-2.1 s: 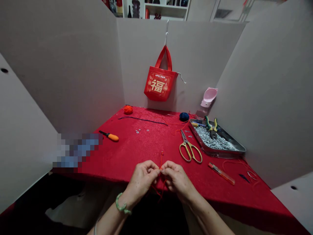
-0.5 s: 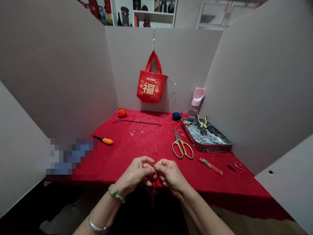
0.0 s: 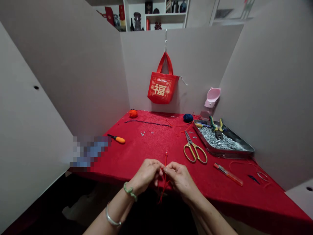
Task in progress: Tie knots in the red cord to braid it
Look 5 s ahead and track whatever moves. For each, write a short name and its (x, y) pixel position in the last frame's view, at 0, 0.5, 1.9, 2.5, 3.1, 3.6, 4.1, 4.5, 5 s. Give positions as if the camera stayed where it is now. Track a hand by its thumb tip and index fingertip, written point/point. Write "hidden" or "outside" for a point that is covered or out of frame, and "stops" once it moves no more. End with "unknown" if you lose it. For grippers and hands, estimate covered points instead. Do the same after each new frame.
left hand: (161, 169)/(165, 171) (169, 167)/(167, 172) (167, 166)/(166, 170) (165, 171)/(165, 174) (150, 196)/(158, 199) (147, 176)/(151, 169) (166, 170)/(166, 164) (163, 168)/(166, 172) (169, 166)/(168, 170)
right hand: (164, 167)/(167, 173) (168, 173)/(171, 180) (165, 171)/(165, 172) (167, 170)/(170, 171) (165, 168)/(169, 172) (164, 168)/(168, 173) (164, 168)/(165, 173) (166, 173)/(168, 180) (172, 181)/(169, 183)

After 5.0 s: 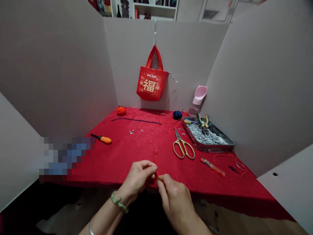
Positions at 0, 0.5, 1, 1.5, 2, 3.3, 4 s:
left hand: (158, 166)/(157, 170) (157, 165)/(155, 169) (156, 166)/(156, 170) (154, 171)/(152, 175) (151, 180)/(158, 181) (151, 176)/(154, 170) (149, 170)/(152, 173)
right hand: (161, 182)/(158, 183) (150, 227)/(151, 230) (152, 170)/(151, 170) (154, 171)/(156, 172) (154, 167)/(159, 172) (151, 168)/(153, 175) (151, 172)/(156, 180)

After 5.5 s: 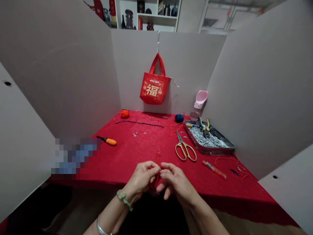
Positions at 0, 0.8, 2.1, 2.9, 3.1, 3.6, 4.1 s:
left hand: (161, 166)/(159, 171) (160, 170)/(156, 176) (121, 216)/(123, 215) (153, 172)/(158, 173) (155, 170)/(158, 174) (162, 168)/(160, 173) (162, 166)/(158, 171)
right hand: (161, 172)/(159, 166) (161, 175)/(159, 172) (157, 168)/(160, 173) (157, 171)/(158, 177) (159, 172)/(162, 179) (166, 184)/(166, 189) (162, 208)/(162, 211)

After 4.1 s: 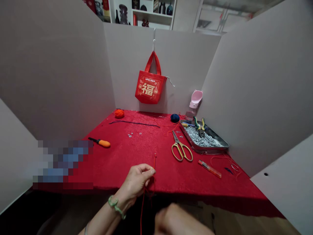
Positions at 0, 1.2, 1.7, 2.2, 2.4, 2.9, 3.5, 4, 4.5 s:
left hand: (158, 169)/(154, 174) (151, 177)/(152, 180) (144, 194)/(149, 196) unknown
right hand: (158, 214)/(158, 216) (155, 178)/(157, 176) (152, 172)/(158, 177) (152, 172)/(157, 178) (152, 172)/(157, 177) (153, 178)/(157, 181) (164, 185)/(163, 189) (154, 224)/(152, 223) (153, 176)/(152, 175)

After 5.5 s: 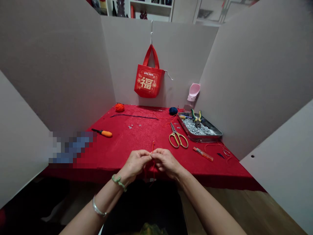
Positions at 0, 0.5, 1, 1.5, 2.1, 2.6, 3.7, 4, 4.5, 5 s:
left hand: (155, 155)/(153, 158) (155, 156)/(153, 158) (153, 156)/(152, 159) (154, 155)/(153, 159) (153, 155)/(152, 159) (153, 154)/(152, 158) (151, 156)/(149, 162) (151, 157)/(152, 161) (137, 182)/(145, 182) (133, 161)/(136, 151)

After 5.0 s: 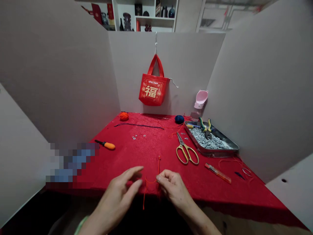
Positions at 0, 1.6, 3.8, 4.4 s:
left hand: (137, 184)/(140, 171) (159, 175)/(158, 183) unknown
right hand: (157, 176)/(161, 184) (174, 214)/(169, 202) (156, 175)/(161, 183) (157, 178)/(160, 185)

